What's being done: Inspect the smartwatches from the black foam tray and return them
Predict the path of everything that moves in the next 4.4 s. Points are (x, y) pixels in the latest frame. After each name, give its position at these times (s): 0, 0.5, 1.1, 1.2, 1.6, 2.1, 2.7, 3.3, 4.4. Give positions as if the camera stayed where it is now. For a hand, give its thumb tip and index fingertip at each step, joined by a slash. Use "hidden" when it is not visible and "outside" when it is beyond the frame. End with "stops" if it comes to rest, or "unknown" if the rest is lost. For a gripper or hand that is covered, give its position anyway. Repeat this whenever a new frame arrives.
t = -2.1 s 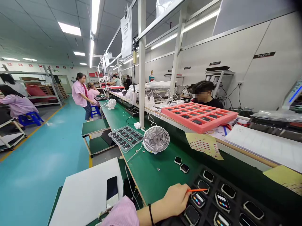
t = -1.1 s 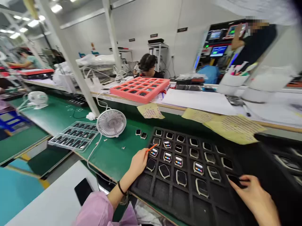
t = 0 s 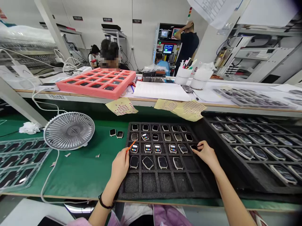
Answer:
orange pry tool: (131, 146) (131, 145) (121, 145) (122, 146) (129, 147) (130, 146) (129, 146) (104, 149) (132, 146)
silver smartwatch: (134, 127) (134, 127) (131, 125) (129, 131) (132, 139) (134, 140) (133, 141) (132, 127) (134, 127)
silver smartwatch: (145, 127) (145, 127) (145, 127) (145, 127) (145, 127) (145, 127) (145, 127) (145, 127) (139, 135)
left hand: (128, 152)/(130, 151) (128, 152)/(131, 151) (120, 151)/(122, 152) (121, 150)/(125, 153) (128, 150)/(131, 158) (128, 150)/(132, 159) (127, 151)/(131, 160) (111, 150)/(109, 159) (131, 150)/(134, 156)
right hand: (191, 148)/(199, 147) (158, 133)/(158, 129) (129, 126)/(128, 123) (128, 126)/(126, 126) (127, 132)/(130, 136) (127, 132)/(131, 138) (127, 134)/(131, 140) (130, 123)/(130, 124) (135, 131)/(134, 133)

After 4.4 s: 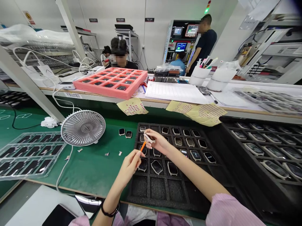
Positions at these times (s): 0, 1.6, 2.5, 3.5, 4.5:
orange pry tool: (142, 148) (121, 151) (146, 133) (161, 141) (153, 142)
silver smartwatch: (149, 137) hidden (153, 129) stops
silver smartwatch: (165, 130) (165, 130) (165, 130) (165, 130) (159, 137)
left hand: (141, 153)/(144, 158) (124, 152)/(119, 161) (144, 135)/(147, 131) (159, 143)/(162, 140) (153, 144)/(153, 151)

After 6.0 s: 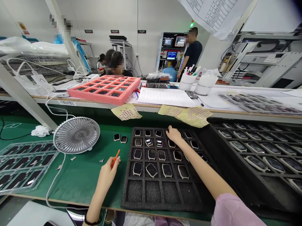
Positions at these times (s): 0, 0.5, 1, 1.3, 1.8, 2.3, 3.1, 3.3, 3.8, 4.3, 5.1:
orange pry tool: (116, 158) (129, 154) (149, 149) (148, 150) (142, 147) (116, 154) (138, 153) (156, 153) (156, 155) (154, 155) (114, 156)
silver smartwatch: (168, 133) (166, 132) (153, 144) (152, 147) (149, 150) (169, 131) stops
silver smartwatch: (180, 135) (180, 135) (180, 135) (180, 135) (180, 135) (175, 137) (166, 143) (163, 144) (161, 151) (160, 152) (179, 133)
left hand: (119, 158)/(117, 165) (129, 158)/(132, 163) (148, 152)/(150, 161) (147, 153)/(150, 162) (145, 151)/(145, 158) (121, 154)/(121, 161) (137, 157)/(139, 162) (155, 156)/(157, 164) (156, 157)/(158, 166) (153, 156)/(154, 167) (121, 156)/(119, 165)
right hand: (167, 131)/(167, 128) (163, 129)/(163, 130) (149, 137)/(150, 141) (148, 139)/(149, 143) (145, 142)/(146, 143) (169, 128)/(167, 129) unknown

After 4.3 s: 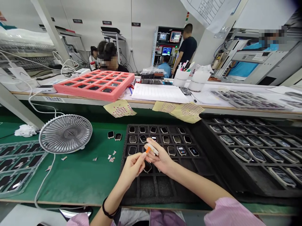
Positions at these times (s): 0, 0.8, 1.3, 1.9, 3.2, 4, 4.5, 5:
orange pry tool: (147, 151) (108, 155) (110, 153) (113, 156) (138, 152) (153, 153) (149, 151) (115, 154)
silver smartwatch: (153, 149) (173, 129) stops
silver smartwatch: (182, 130) (182, 130) (182, 130) (182, 130) (176, 129) (157, 146) (156, 152) (175, 127)
left hand: (146, 153)/(147, 163) (114, 155)/(113, 163) (116, 152)/(114, 155) (118, 154)/(116, 155) (136, 157)/(139, 159) (151, 157)/(152, 167) (151, 156)/(150, 167) (120, 155)/(116, 162)
right hand: (147, 141)/(148, 144) (172, 125)/(171, 125) (196, 154)/(192, 144) (193, 145)/(186, 139) (175, 124)/(176, 126) (154, 139)/(154, 143) (151, 142)/(150, 146) (173, 122)/(174, 124)

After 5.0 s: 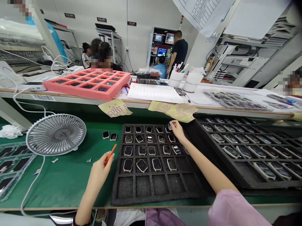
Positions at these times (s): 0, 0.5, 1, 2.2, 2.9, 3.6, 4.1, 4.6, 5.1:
orange pry tool: (110, 154) (109, 154) (149, 155) (154, 157) (118, 153) (118, 153) (149, 154) (148, 152) (145, 152)
silver smartwatch: (170, 126) (177, 130) stops
silver smartwatch: (182, 137) (181, 137) (172, 143) (159, 153) (171, 136) (177, 137) (182, 139) stops
silver smartwatch: (171, 138) (171, 138) (171, 138) (171, 138) (172, 138) (172, 138) (154, 147) (152, 149) (150, 150)
left hand: (115, 155)/(112, 163) (112, 154)/(111, 156) (145, 161)/(148, 166) (152, 161)/(154, 172) (123, 155)/(119, 164) (120, 154)/(120, 156) (148, 157)/(149, 165) (146, 156)/(148, 165) (144, 155)/(144, 165)
right hand: (169, 122)/(170, 124) (180, 133)/(180, 133) (170, 134)/(169, 137) (154, 143)/(153, 144) (166, 133)/(167, 135) (168, 134)/(173, 137) (151, 140)/(150, 143) (148, 140)/(149, 145) (146, 141)/(148, 147)

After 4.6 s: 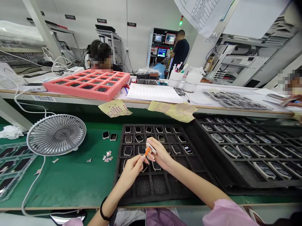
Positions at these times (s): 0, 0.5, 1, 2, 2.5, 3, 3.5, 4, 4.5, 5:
orange pry tool: (147, 151) (144, 152) (111, 152) (141, 151) (148, 153) (146, 154) (137, 154) (108, 152) (122, 153) (140, 148)
silver smartwatch: (151, 148) (150, 149) (165, 136) (171, 138) stops
silver smartwatch: (161, 139) (161, 139) (161, 139) (154, 143) (152, 149) (150, 149) (144, 159) (159, 137) (162, 139) (162, 139)
silver smartwatch: (149, 138) (149, 138) (149, 138) (149, 138) (149, 138) (149, 138) (149, 138) (149, 138) (148, 138) (143, 143)
left hand: (146, 156)/(148, 164) (143, 155)/(143, 165) (117, 154)/(113, 162) (140, 155)/(142, 161) (147, 156)/(148, 165) (146, 157)/(148, 167) (143, 155)/(141, 163) (111, 153)/(110, 159) (126, 153)/(126, 156) (141, 150)/(142, 158)
right hand: (148, 140)/(149, 144) (145, 141)/(147, 146) (164, 134)/(163, 133) (153, 136)/(151, 138) (148, 140)/(149, 144) (147, 142)/(146, 145) (141, 149)/(141, 149) (159, 134)/(159, 135) (146, 138)/(147, 136) (141, 138)/(140, 139)

